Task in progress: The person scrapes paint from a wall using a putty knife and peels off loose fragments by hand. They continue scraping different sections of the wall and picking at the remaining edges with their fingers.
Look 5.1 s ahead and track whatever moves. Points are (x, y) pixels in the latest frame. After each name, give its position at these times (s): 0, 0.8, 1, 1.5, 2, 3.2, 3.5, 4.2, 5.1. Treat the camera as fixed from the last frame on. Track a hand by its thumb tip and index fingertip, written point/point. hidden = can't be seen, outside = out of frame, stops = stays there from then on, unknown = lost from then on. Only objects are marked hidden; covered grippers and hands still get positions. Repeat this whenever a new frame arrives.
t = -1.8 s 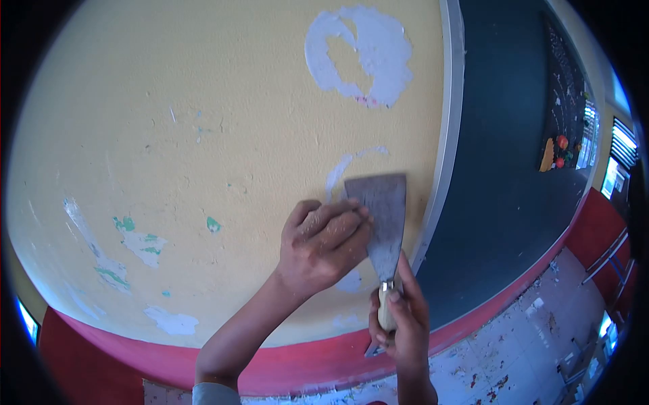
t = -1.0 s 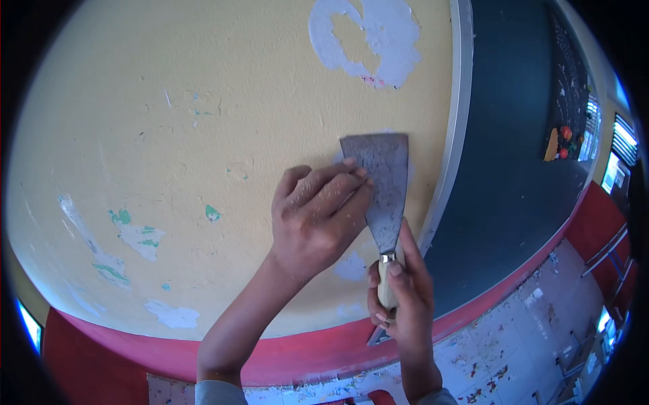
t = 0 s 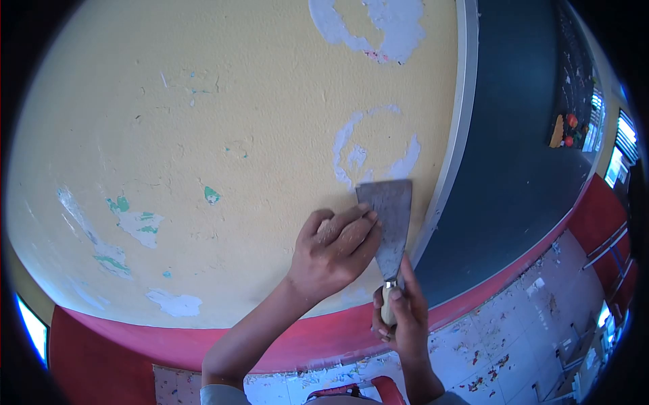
metal putty knife with cream handle: (390, 237) (379, 232) (374, 216) (380, 242) (383, 247) (388, 246) (390, 237) (391, 252) (393, 238)
left hand: (364, 233)/(376, 220) (348, 230)/(358, 218) (348, 227)/(358, 213) (355, 242)/(365, 232) (360, 246)/(367, 236) (363, 239)/(376, 229) (370, 236)/(380, 222) (369, 255)/(379, 240) (377, 251)/(389, 234)
right hand: (395, 285)/(400, 247) (387, 284)/(390, 243) (384, 281)/(388, 241) (382, 292)/(386, 258) (387, 296)/(391, 261) (390, 294)/(392, 260) (394, 290)/(396, 256) stops

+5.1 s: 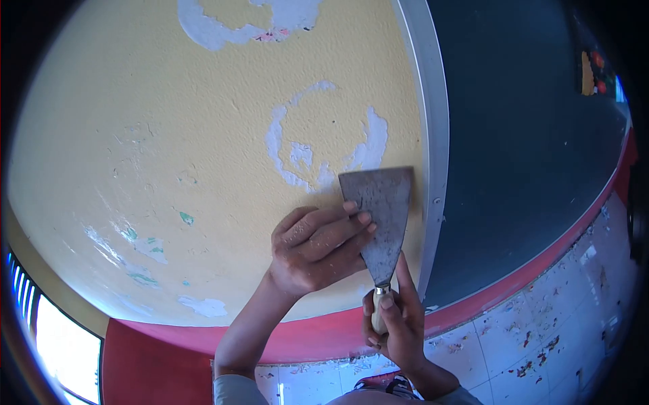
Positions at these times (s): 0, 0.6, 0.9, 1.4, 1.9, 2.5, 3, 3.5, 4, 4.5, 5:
metal putty knife with cream handle: (382, 237) (385, 238) (388, 248) (390, 234) (389, 224) (387, 216) (385, 235) (386, 241) (386, 213) (389, 236) (393, 240)
left hand: (363, 254)/(370, 236) (362, 257)/(373, 235) (363, 257)/(374, 236) (367, 249)/(378, 232) (363, 240)/(378, 220) (363, 233)/(375, 216) (357, 243)/(372, 227) (361, 241)/(377, 226) (360, 226)/(379, 207) (363, 241)/(381, 227) (367, 240)/(380, 222)
right hand: (386, 300)/(394, 256) (386, 306)/(396, 260) (389, 306)/(397, 261) (391, 301)/(398, 255) (389, 293)/(398, 246) (387, 290)/(398, 240) (377, 299)/(393, 250) (381, 300)/(394, 252) (388, 287)/(395, 238) (390, 299)/(398, 251) (395, 299)/(404, 250)

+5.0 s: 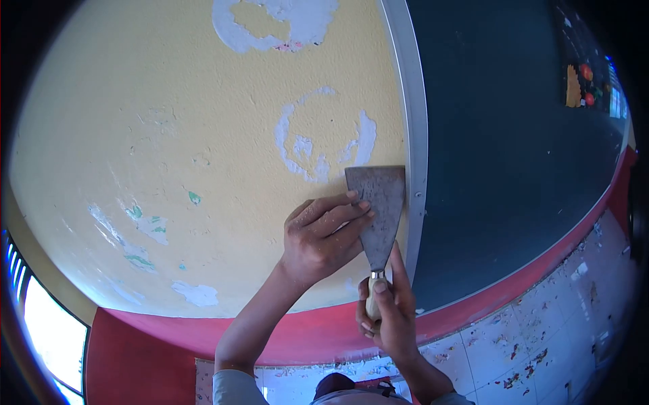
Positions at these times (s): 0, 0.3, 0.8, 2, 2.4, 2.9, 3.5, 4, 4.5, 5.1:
metal putty knife with cream handle: (378, 227) (376, 232) (372, 217) (365, 236) (365, 216) (369, 225) (371, 227) (376, 215) (375, 205) (376, 199)
left hand: (355, 226)/(367, 209) (353, 230)/(364, 216) (349, 222)/(361, 209) (343, 228)/(355, 216) (338, 215)/(354, 204) (341, 217)/(359, 207) (343, 217)/(363, 207) (346, 212)/(365, 203) (347, 208)/(366, 198) (344, 206)/(363, 196)
right hand: (378, 279)/(389, 238) (372, 283)/(385, 244) (365, 276)/(381, 237) (351, 286)/(373, 249) (354, 274)/(375, 236) (361, 276)/(379, 239) (364, 276)/(379, 238) (368, 273)/(384, 235) (367, 269)/(382, 230) (369, 265)/(380, 226)

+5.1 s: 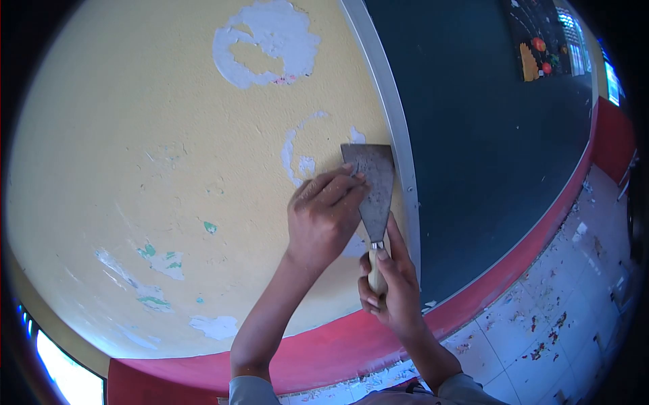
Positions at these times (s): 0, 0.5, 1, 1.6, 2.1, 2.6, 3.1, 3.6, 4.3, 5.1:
metal putty knife with cream handle: (375, 199) (373, 221) (380, 239) (363, 228) (372, 266) (379, 314) (298, 281) (213, 216) (192, 210) (212, 208)
left hand: (350, 211)/(365, 198) (349, 228)/(364, 215) (354, 241)/(368, 227) (340, 236)/(347, 222) (344, 275)/(353, 262) (241, 214)/(192, 190) (267, 284)/(260, 273) (214, 221)/(199, 203) (198, 220)/(181, 203) (209, 234)/(193, 226)
right hand: (382, 256)/(383, 223) (378, 273)/(382, 240) (386, 276)/(387, 242) (379, 272)/(377, 235) (385, 302)/(384, 278) (389, 342)/(389, 335) (319, 324)/(324, 289) (222, 262)/(234, 218) (202, 256)/(213, 212) (259, 226)/(303, 169)

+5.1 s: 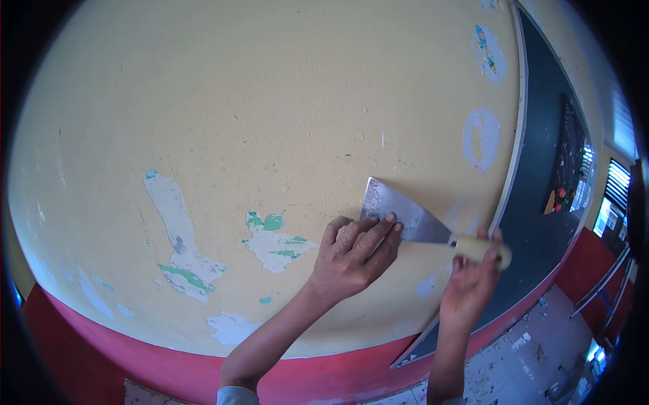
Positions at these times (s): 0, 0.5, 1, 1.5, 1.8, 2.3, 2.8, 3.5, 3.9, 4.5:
metal putty knife with cream handle: (420, 224) (401, 97) (381, 123) (397, 94) (393, 95) (392, 89) (388, 84) (395, 109) (407, 115) (453, 93)
left hand: (387, 242)/(396, 229) (269, 143)/(271, 105) (291, 158)/(288, 111) (297, 163)/(290, 111) (294, 166)/(290, 111) (294, 170)/(291, 118) (282, 165)/(289, 121) stops
right hand: (495, 253)/(496, 231) outside outside/(389, 7) outside outside outside outside (388, 6)/(405, 15) (430, 11)/(446, 21) (482, 12)/(493, 21)

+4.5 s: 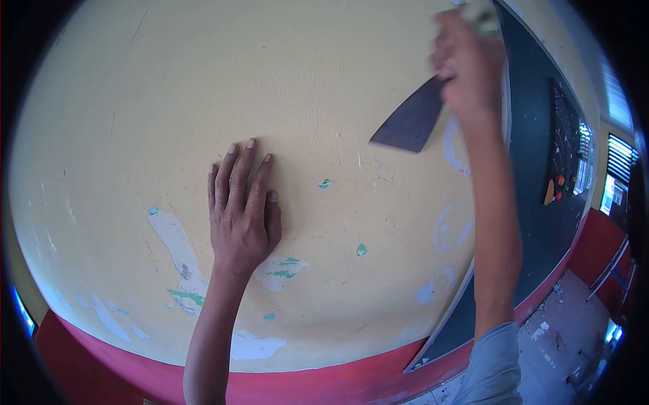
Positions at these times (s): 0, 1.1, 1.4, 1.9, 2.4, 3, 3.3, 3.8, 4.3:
metal putty knife with cream handle: (420, 106) (432, 120) (427, 131) (447, 121) (414, 115) (371, 115) (360, 133) (388, 92) (410, 75)
right hand: (439, 15)/(452, 21) (452, 38)/(462, 47) (449, 48)/(463, 57) (461, 46)/(477, 57) (422, 30)/(439, 38) (375, 16)/(391, 18) (364, 20)/(381, 23) outside/(413, 3) outside

